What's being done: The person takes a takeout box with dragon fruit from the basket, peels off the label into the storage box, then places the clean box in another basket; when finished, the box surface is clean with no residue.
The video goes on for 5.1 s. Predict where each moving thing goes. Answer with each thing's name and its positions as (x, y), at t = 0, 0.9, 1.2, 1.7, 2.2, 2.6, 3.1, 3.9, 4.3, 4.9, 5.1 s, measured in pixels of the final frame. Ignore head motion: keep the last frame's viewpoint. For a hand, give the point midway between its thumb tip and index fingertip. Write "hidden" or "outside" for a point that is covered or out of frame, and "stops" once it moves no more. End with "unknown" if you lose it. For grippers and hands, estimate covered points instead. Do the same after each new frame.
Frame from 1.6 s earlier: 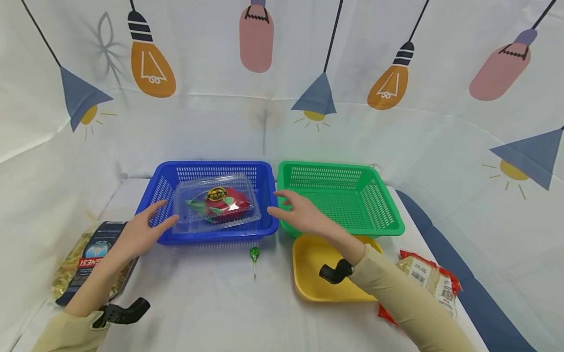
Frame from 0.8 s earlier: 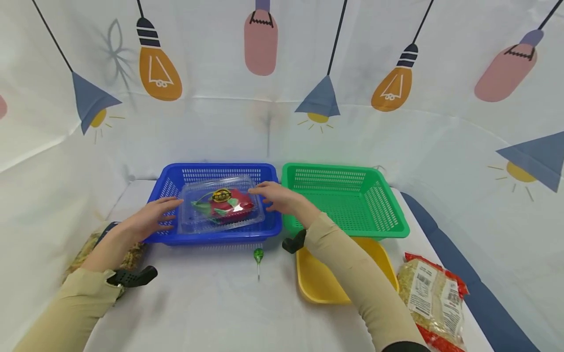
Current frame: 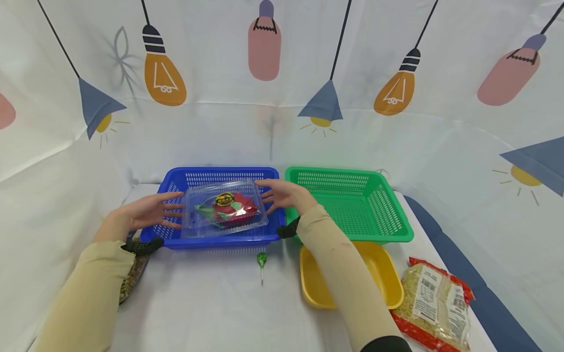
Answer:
clear plastic box with dragon fruit: (224, 209) (222, 210) (221, 210) (222, 207) (223, 203) (222, 203) (214, 226) (197, 282) (202, 295) (206, 289) (205, 288)
black and yellow label sticker: (225, 199) (222, 200) (222, 200) (224, 195) (227, 190) (226, 190) (218, 212) (199, 271) (204, 287) (209, 280) (209, 280)
right hand: (255, 183) (254, 186) (255, 188) (257, 187) (262, 185) (264, 185) (262, 206) (245, 254) (245, 273) (246, 266) (244, 268)

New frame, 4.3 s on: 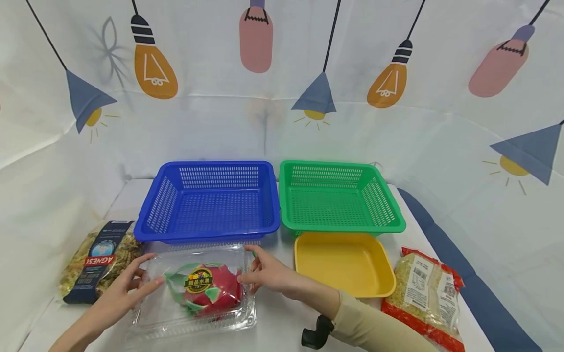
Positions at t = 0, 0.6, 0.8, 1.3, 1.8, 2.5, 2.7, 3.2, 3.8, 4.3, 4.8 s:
black and yellow label sticker: (198, 281) (203, 273) (203, 273) (203, 274) (202, 274) (202, 274) (201, 274) (201, 274) (213, 277) (233, 267) (265, 253)
left hand: (154, 268) (164, 262) stops
right hand: (240, 265) (240, 259) (239, 261) (204, 273) (203, 270) (203, 268) (203, 268) (202, 269) (214, 271) (233, 271) (266, 260)

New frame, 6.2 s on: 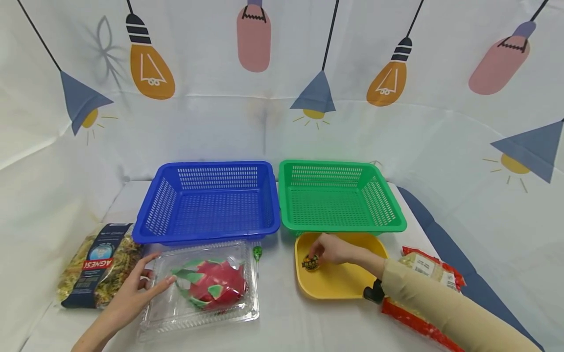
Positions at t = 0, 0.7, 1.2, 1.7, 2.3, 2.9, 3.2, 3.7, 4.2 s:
right hand: (318, 264) (310, 266) (314, 267) (322, 266) (322, 265) (267, 263) (244, 260) stops

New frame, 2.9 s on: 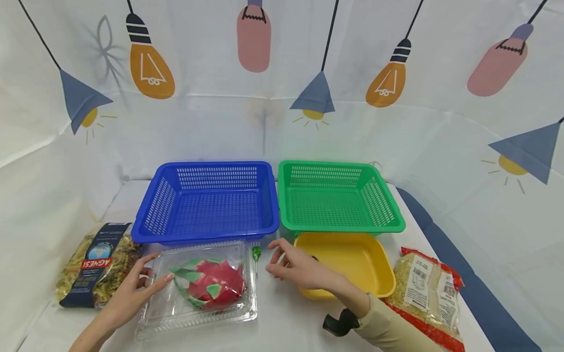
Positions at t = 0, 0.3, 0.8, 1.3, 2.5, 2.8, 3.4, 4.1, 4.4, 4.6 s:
clear plastic box with dragon fruit: (198, 286) (198, 286) (199, 285) (199, 288) (226, 273) (236, 269) (263, 259) (293, 243) (306, 235) (311, 232)
left hand: (159, 267) (160, 266) (160, 266) (160, 267) (177, 245) (188, 242) (214, 238) (247, 225) (261, 217) (266, 215)
right hand: (266, 263) (243, 259) (241, 257) (242, 258) (273, 241) (283, 238) (311, 231) (339, 220) (351, 212) (355, 210)

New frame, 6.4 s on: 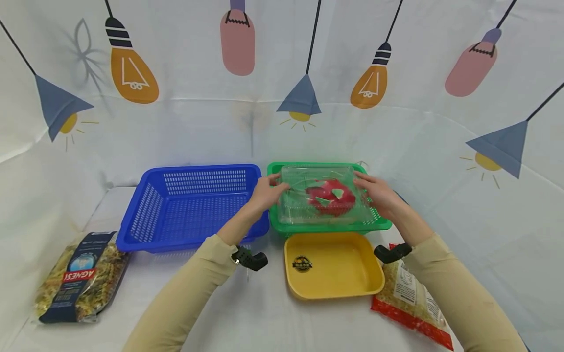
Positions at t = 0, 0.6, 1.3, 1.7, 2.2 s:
left hand: (285, 179) (289, 186) (291, 194) stops
right hand: (357, 175) (353, 182) (355, 196) stops

